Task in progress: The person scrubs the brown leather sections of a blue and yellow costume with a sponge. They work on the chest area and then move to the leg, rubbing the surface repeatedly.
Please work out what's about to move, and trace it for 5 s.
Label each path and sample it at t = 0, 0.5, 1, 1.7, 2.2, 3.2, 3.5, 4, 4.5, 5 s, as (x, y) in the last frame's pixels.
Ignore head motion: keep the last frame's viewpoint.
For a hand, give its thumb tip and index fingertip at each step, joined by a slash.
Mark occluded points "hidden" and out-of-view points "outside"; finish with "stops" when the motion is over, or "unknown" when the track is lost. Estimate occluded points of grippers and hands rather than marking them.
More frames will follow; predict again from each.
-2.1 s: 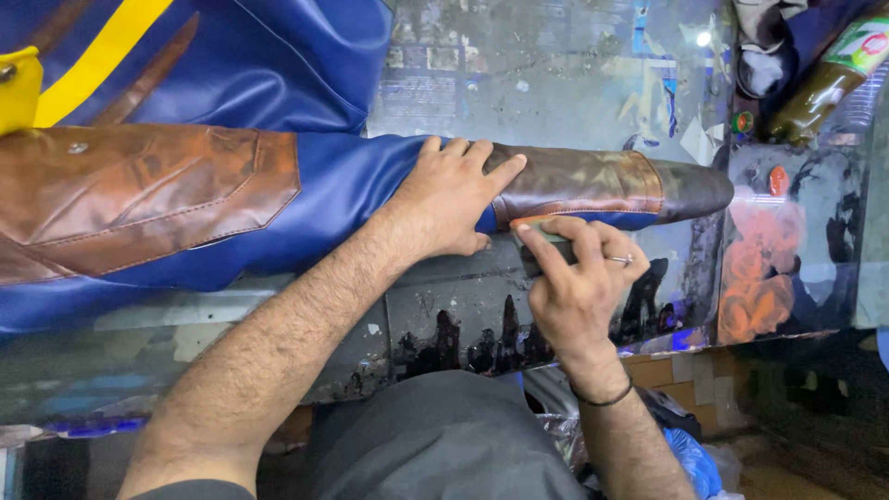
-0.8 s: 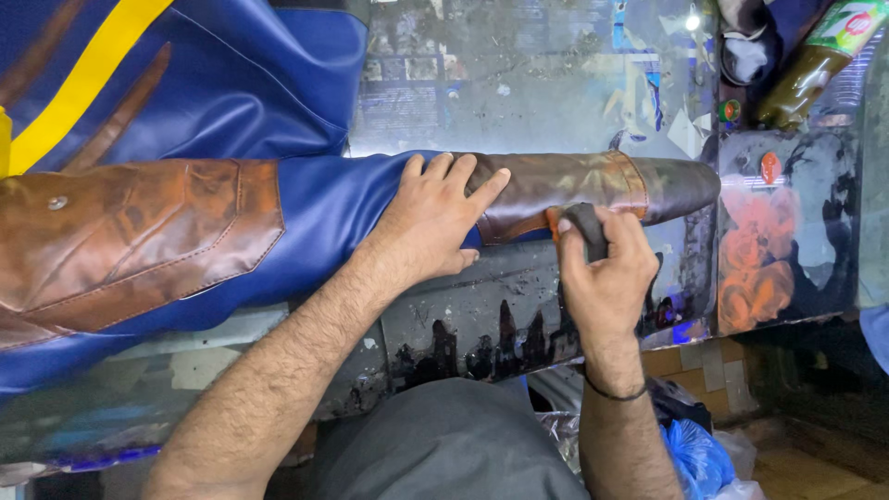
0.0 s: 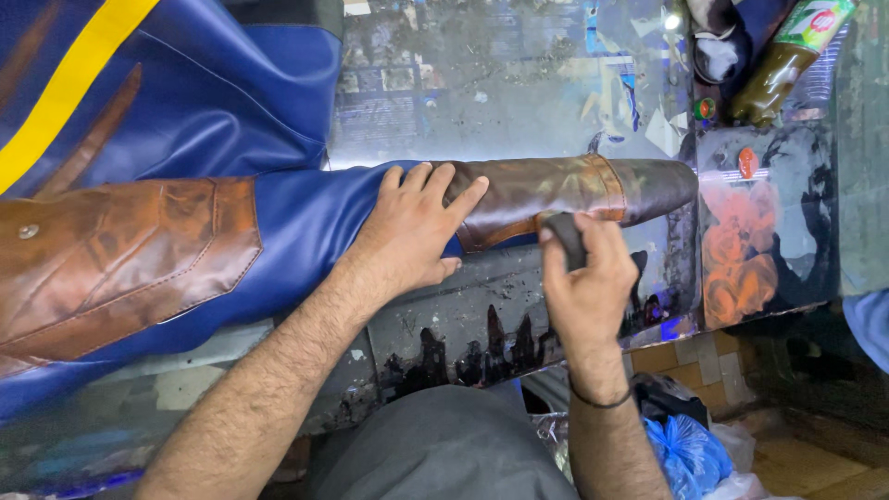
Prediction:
blue, yellow and brown leather costume: (222, 222) (224, 218) (227, 205) (226, 206) (228, 208) (229, 210) (227, 214) (226, 218) (229, 218) (228, 238)
orange-stained gray sponge: (561, 236) (505, 262) (513, 252) (502, 261) (489, 265) (514, 257) (495, 262) (519, 253) (499, 244) (608, 235)
left hand: (452, 268)/(478, 179) (450, 268)/(481, 176) (457, 258)/(482, 162) (452, 262)/(481, 162) (453, 261)/(482, 163) (451, 263)/(481, 165) (447, 265)/(480, 170) (453, 269)/(477, 171) (452, 268)/(474, 168) (456, 286)/(476, 191)
right hand: (549, 233)/(566, 222) (508, 261)/(514, 239) (509, 256)/(511, 231) (496, 263)/(500, 238) (494, 268)/(493, 240) (506, 260)/(517, 236) (488, 268)/(496, 242) (511, 252)/(523, 237) (499, 231)/(514, 225) (597, 227)/(612, 217)

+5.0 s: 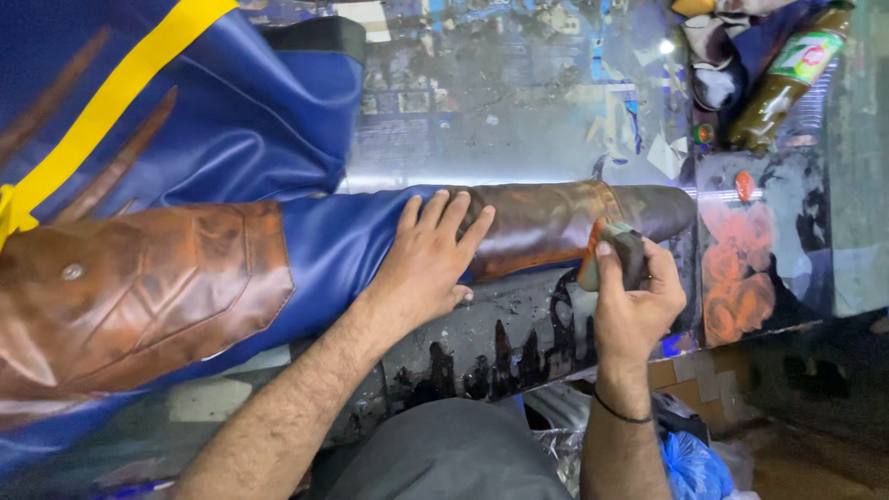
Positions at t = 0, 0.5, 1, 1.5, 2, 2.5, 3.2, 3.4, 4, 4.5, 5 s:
blue, yellow and brown leather costume: (250, 250) (246, 258) (255, 259) (254, 257) (251, 259) (249, 247) (252, 254) (252, 257) (253, 265) (253, 271) (251, 282)
orange-stained gray sponge: (614, 254) (596, 265) (613, 267) (574, 246) (552, 272) (627, 278) (585, 283) (596, 279) (593, 262) (569, 257) (551, 293)
left hand: (466, 300)/(488, 210) (459, 315)/(473, 216) (454, 316)/(468, 220) (455, 319)/(466, 232) (454, 318)/(465, 232) (453, 316)/(465, 217) (454, 322)/(466, 228) (455, 320)/(465, 231) (487, 292)/(462, 225) (479, 284)/(461, 219) (488, 323)/(469, 259)
right hand: (603, 246)/(618, 237) (601, 259)/(616, 246) (589, 266)/(601, 256) (573, 238)/(584, 225) (559, 269)/(573, 253) (609, 275)/(624, 262) (594, 281)/(601, 264) (607, 295)/(600, 266) (616, 282)/(597, 248) (588, 262)/(559, 239) (590, 301)/(568, 274)

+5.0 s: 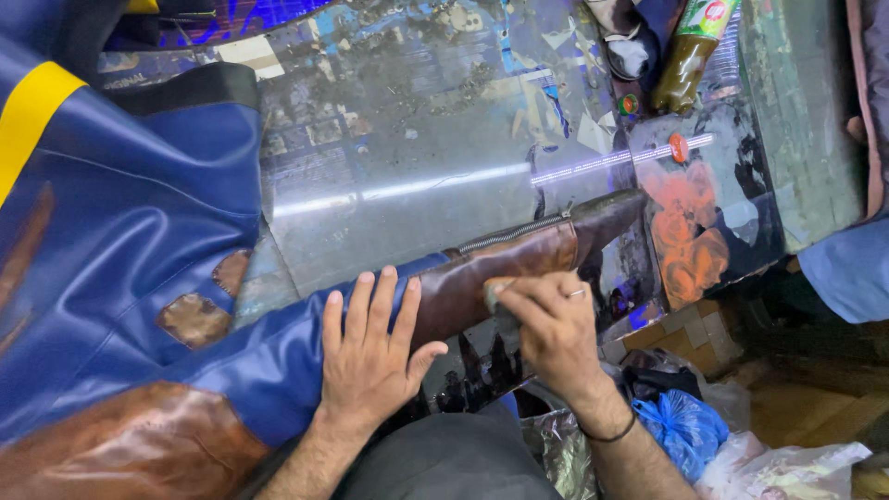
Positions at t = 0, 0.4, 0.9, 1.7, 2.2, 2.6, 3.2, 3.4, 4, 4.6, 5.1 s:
blue, yellow and brown leather costume: (181, 361) (182, 361) (181, 366) (179, 368) (182, 375) (186, 386) (184, 389) (184, 385) (186, 385) (188, 372) (192, 369)
orange-stained gray sponge: (500, 299) (522, 305) (497, 318) (590, 267) (533, 305) (513, 324) (526, 315) (525, 314) (531, 307) (585, 285) (566, 300)
left hand: (443, 343)/(412, 283) (446, 367)/(420, 313) (442, 362)/(417, 308) (446, 352)/(415, 297) (452, 364)/(437, 311) (458, 369)/(442, 322) (455, 372)/(438, 323) (452, 377)/(429, 324) (446, 380)/(422, 329) stops
right hand: (540, 299)/(512, 278) (547, 317)/(522, 290) (531, 329)/(504, 303) (602, 289)/(577, 251) (561, 325)/(530, 289) (544, 341)/(500, 308) (548, 335)/(509, 299) (551, 339)/(514, 296) (564, 322)/(525, 290) (611, 298)/(577, 268) (590, 311)/(550, 282)

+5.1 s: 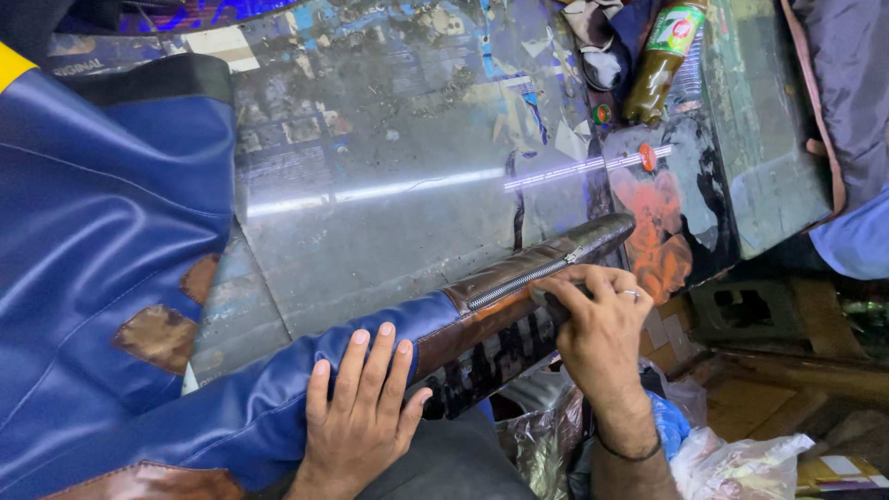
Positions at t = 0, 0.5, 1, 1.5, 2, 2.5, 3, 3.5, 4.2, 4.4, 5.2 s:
blue, yellow and brown leather costume: (153, 382) (152, 384) (135, 364) (129, 372) (160, 372) (177, 376) (186, 373) (185, 375) (179, 376) stops
orange-stained gray sponge: (549, 303) (534, 315) (590, 286) (500, 320) (496, 322) (470, 338) (475, 332) (447, 350) (456, 346) (493, 322) (471, 347)
left hand: (425, 389)/(401, 340) (426, 388)/(402, 339) (418, 380)/(392, 329) (390, 387)/(392, 328) (405, 387)/(390, 335) stops
right hand: (571, 313)/(533, 285) (570, 326)/(530, 298) (584, 280)/(594, 259) (499, 330)/(500, 300) (522, 348)/(489, 307) (500, 356)/(463, 320) (497, 352)/(455, 317) (483, 366)/(435, 331) (494, 362)/(449, 327) (513, 343)/(475, 305) (500, 375)/(456, 340)

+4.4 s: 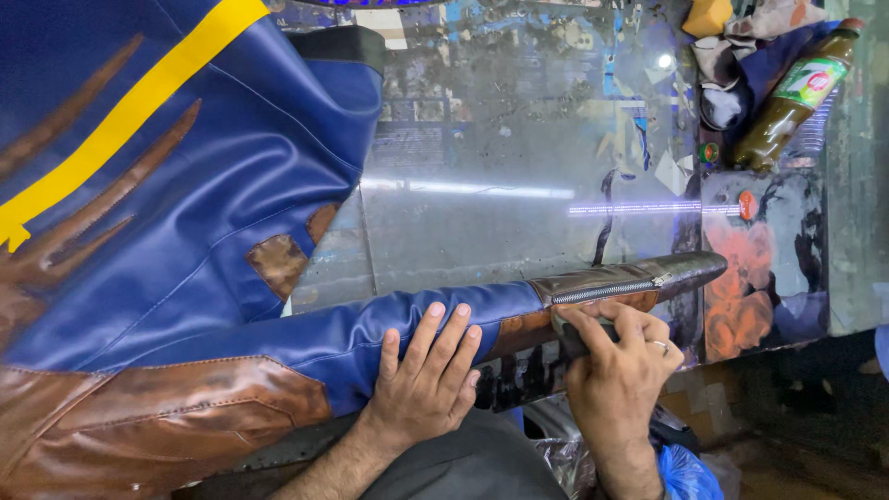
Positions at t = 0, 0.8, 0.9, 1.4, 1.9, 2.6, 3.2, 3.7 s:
blue, yellow and brown leather costume: (251, 314) (248, 314) (246, 313) (244, 307) (235, 279) (472, 234) stops
orange-stained gray sponge: (572, 329) (546, 347) (567, 334) (562, 354) (577, 365) (551, 388) (592, 384) (644, 355)
left hand: (474, 373)/(473, 324) (475, 371)/(473, 322) (474, 370)/(473, 322) (474, 363)/(471, 317) (460, 318)/(454, 274) (548, 419)/(548, 380) (611, 366)/(620, 359) (646, 342)/(650, 342)
right hand: (587, 354)/(559, 308) (569, 381)/(534, 336) (593, 360)/(562, 316) (582, 376)/(554, 327) (576, 370)/(596, 327) (562, 387)/(589, 378) (588, 394)/(609, 395) (672, 387)/(682, 383)

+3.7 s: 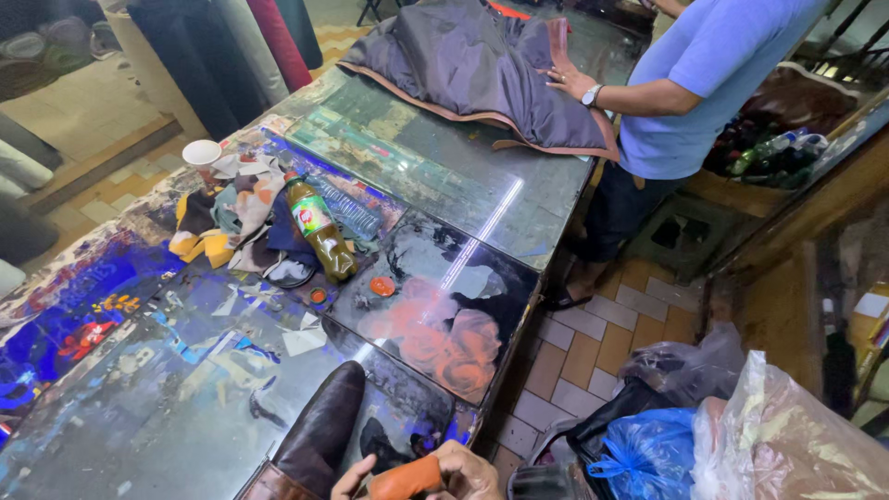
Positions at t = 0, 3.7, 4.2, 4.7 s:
blue, yellow and brown leather costume: (271, 486) hidden outside outside
orange-stained gray sponge: (406, 479) (471, 273) (447, 305) (418, 344)
right hand: (432, 488)/(435, 475) (476, 262)/(454, 263) unknown

